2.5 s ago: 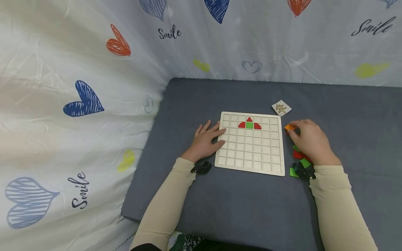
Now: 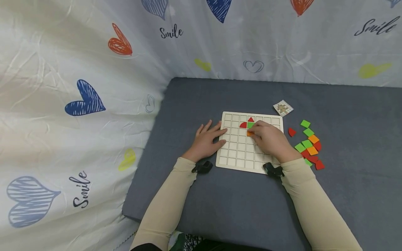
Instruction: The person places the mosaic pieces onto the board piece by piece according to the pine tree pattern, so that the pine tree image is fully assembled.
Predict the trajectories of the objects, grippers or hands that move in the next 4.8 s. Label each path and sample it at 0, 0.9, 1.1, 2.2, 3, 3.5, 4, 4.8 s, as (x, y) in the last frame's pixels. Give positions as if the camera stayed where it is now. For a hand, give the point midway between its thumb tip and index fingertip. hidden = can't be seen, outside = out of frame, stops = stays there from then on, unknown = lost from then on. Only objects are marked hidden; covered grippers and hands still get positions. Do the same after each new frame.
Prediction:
green square tile: (305, 123) (305, 123) (305, 123) hidden (305, 125) (302, 125) (290, 124) (263, 128)
right hand: (248, 134) (250, 134) (253, 134) (287, 125) (304, 126) (302, 125) (290, 125) (262, 129)

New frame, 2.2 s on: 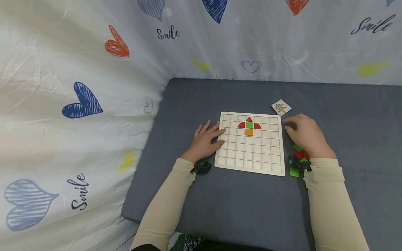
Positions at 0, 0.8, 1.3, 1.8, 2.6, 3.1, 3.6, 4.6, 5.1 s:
green square tile: hidden (303, 124) (299, 124) (288, 123) (261, 127) (246, 131) (241, 132) stops
right hand: (285, 125) (302, 125) (300, 124) (288, 125) (260, 129) (245, 132) (240, 132) (243, 133) (250, 136)

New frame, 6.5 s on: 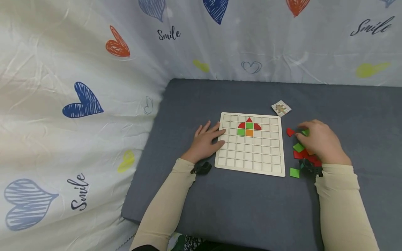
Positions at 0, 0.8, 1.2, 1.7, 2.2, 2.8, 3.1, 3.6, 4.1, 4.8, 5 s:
green square tile: (306, 132) (305, 132) (300, 130) (287, 130) (273, 132) (259, 134) stops
right hand: (297, 131) (304, 132) (299, 130) (286, 131) (271, 133) (257, 135) (256, 135) (255, 135) (249, 135) (251, 135) (256, 134)

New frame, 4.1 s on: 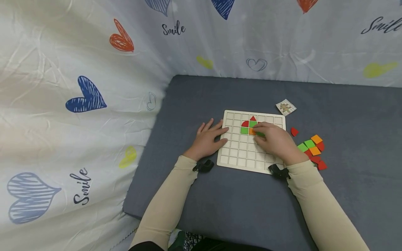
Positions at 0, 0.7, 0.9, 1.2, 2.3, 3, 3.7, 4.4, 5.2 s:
red quarter-circle tile: (295, 132) (295, 132) (295, 132) (294, 132) (294, 131) (291, 135) (286, 130) (262, 127) (239, 126)
right hand: (253, 134) (255, 134) (260, 133) (274, 130) (293, 131) (293, 134) (288, 129) (263, 126) (240, 125)

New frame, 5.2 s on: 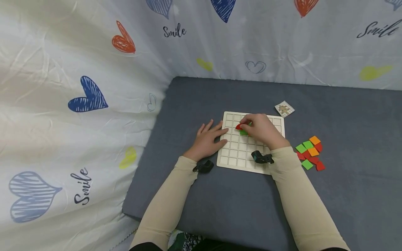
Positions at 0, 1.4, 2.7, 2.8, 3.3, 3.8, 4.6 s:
right hand: (239, 126) (235, 130) (244, 132) (247, 133) (261, 136) (273, 141) (294, 154)

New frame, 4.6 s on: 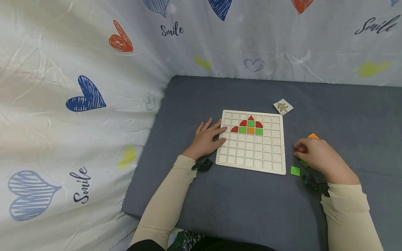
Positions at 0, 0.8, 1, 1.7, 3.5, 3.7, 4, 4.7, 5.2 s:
red quarter-circle tile: (298, 151) (295, 151) (294, 147) (278, 136) (267, 133) stops
right hand: (293, 151) (291, 152) (291, 147) (276, 133) (263, 132) (263, 132) (265, 132) (275, 133) (291, 134)

